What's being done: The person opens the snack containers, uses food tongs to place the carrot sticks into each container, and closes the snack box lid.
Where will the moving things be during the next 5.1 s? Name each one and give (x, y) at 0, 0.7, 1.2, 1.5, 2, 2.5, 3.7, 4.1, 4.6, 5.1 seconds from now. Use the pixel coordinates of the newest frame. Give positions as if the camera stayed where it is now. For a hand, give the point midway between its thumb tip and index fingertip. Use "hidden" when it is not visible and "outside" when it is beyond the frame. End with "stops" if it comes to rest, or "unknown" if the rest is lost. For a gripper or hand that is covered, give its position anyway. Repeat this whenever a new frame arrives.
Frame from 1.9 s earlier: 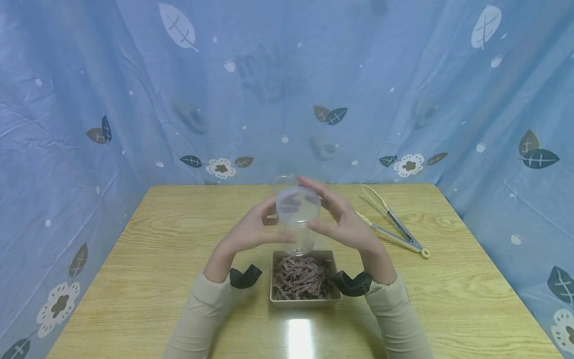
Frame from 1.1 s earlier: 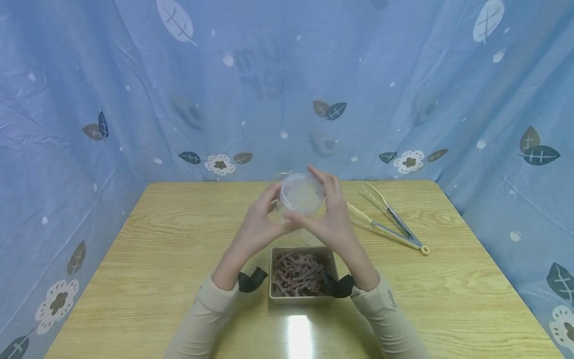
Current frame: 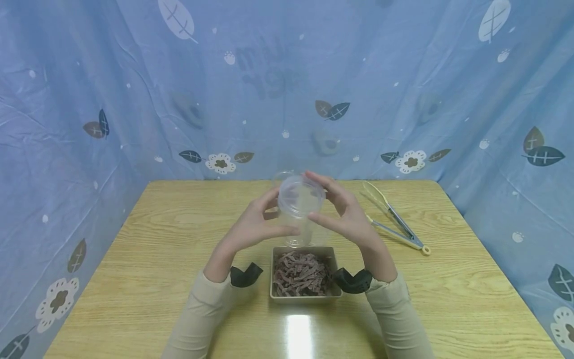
clear plastic jar: (297, 217) (288, 205) (283, 206) (279, 209) stops
translucent round jar lid: (301, 196) (306, 190) (313, 188) (315, 191) (315, 199) stops
left hand: (297, 208) (289, 199) (282, 199) (279, 199) (277, 202) stops
right hand: (310, 194) (314, 188) (319, 188) (322, 191) (322, 198) (318, 202) (319, 201) (319, 199) (324, 188) (337, 193)

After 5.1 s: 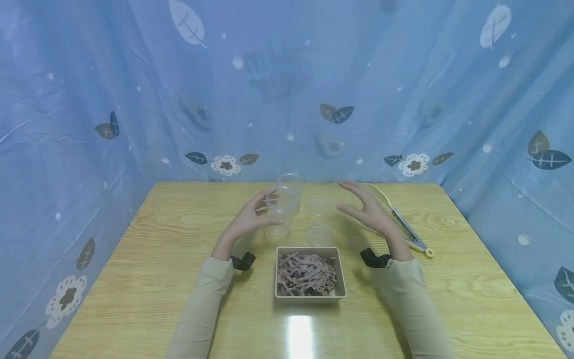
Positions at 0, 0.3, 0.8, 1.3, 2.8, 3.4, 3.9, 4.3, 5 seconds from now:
clear plastic jar: (282, 212) (279, 212) (279, 211) (277, 211) (273, 220) (268, 239) (270, 244) (271, 246) (275, 251)
metal food tongs with cream tips: (397, 221) (397, 221) (389, 219) (391, 220) (386, 221) (371, 250) (361, 258) (361, 258) (370, 251)
left hand: (280, 204) (279, 204) (279, 204) (276, 204) (276, 221) (275, 241) (277, 245) (278, 247) (281, 251)
right hand: (341, 195) (359, 205) (392, 215) (395, 223) (390, 225) (377, 253) (364, 262) (366, 261) (379, 253)

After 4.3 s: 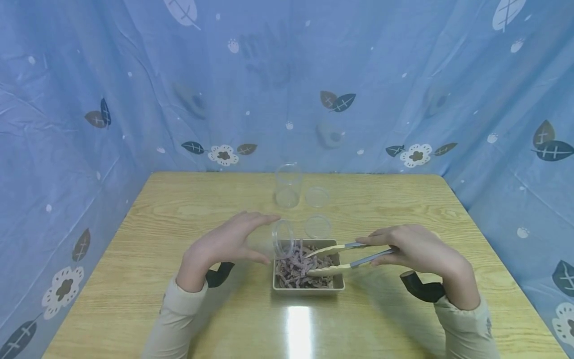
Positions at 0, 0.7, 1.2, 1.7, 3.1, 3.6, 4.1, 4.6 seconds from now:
clear plastic jar: (269, 239) (272, 244) (283, 251) (285, 252) (268, 236) stops
metal food tongs with cream tips: (361, 254) (370, 248) (356, 246) (352, 249) (349, 257) (346, 258) (346, 256) (352, 254)
bunch of purple snack sticks: (305, 264) (307, 256) (295, 252) (287, 253) (258, 245) stops
left hand: (275, 240) (279, 245) (293, 253) (295, 256) (274, 237) stops
right hand: (366, 255) (378, 247) (367, 245) (363, 250) (355, 259) (348, 261) (353, 257) (362, 254)

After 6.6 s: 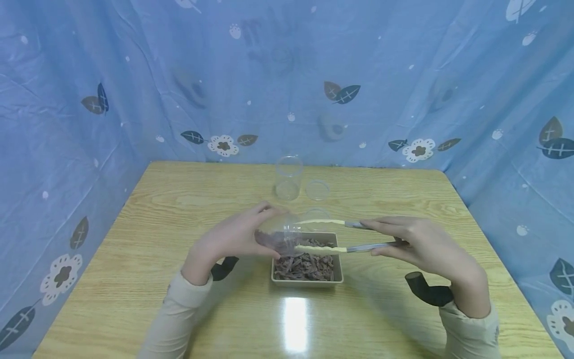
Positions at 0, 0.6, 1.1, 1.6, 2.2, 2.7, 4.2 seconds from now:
metal food tongs with cream tips: (357, 237) (363, 245) (354, 252) (352, 252) (351, 251) (358, 248) (372, 241)
bunch of purple snack sticks: hidden hidden hidden hidden (308, 254) (307, 251) (309, 241)
left hand: (286, 236) (276, 228) (277, 229) (278, 230) (278, 230) (278, 230) (288, 242)
right hand: (370, 238) (374, 248) (363, 254) (361, 256) (361, 254) (367, 249) (388, 243)

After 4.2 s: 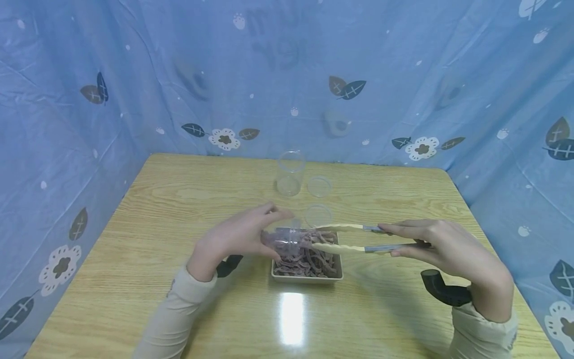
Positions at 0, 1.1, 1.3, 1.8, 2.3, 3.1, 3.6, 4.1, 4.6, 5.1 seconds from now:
clear plastic jar: (281, 237) (287, 238) (285, 236) (287, 221) (280, 210) stops
metal food tongs with cream tips: (374, 239) (361, 238) (369, 236) (384, 230) (364, 243) (343, 250) (356, 251) stops
bunch of purple snack sticks: (310, 237) (292, 239) hidden hidden hidden hidden hidden hidden hidden hidden
left hand: (289, 238) (297, 242) (294, 238) (288, 220) (282, 208) (280, 214) stops
right hand: (390, 241) (376, 240) (386, 238) (401, 234) (377, 243) (350, 253) (364, 253) stops

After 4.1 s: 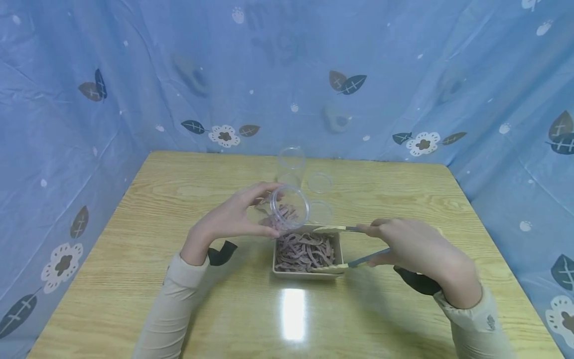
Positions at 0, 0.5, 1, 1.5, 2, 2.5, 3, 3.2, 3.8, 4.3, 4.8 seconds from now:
clear plastic jar: (281, 208) (280, 209) (280, 208) (279, 208) (278, 213) (280, 222) (285, 228) (287, 231) (293, 235) (289, 232) (281, 202)
metal food tongs with cream tips: (357, 245) (355, 245) (356, 243) (360, 236) (368, 236) (375, 231) (376, 232) (372, 232) (341, 236) (358, 231) (386, 221)
bunch of purple snack sticks: hidden (318, 248) (317, 246) (313, 237) (313, 236) (314, 231) (315, 229) (313, 228) (284, 235) hidden hidden
left hand: (282, 210) (282, 210) (280, 209) (280, 209) (283, 215) (286, 224) (291, 230) (295, 233) (302, 238) (298, 232) (280, 201)
right hand: (362, 250) (359, 250) (362, 248) (368, 240) (380, 238) (389, 235) (392, 235) (386, 236) (355, 237) (373, 234) (403, 226)

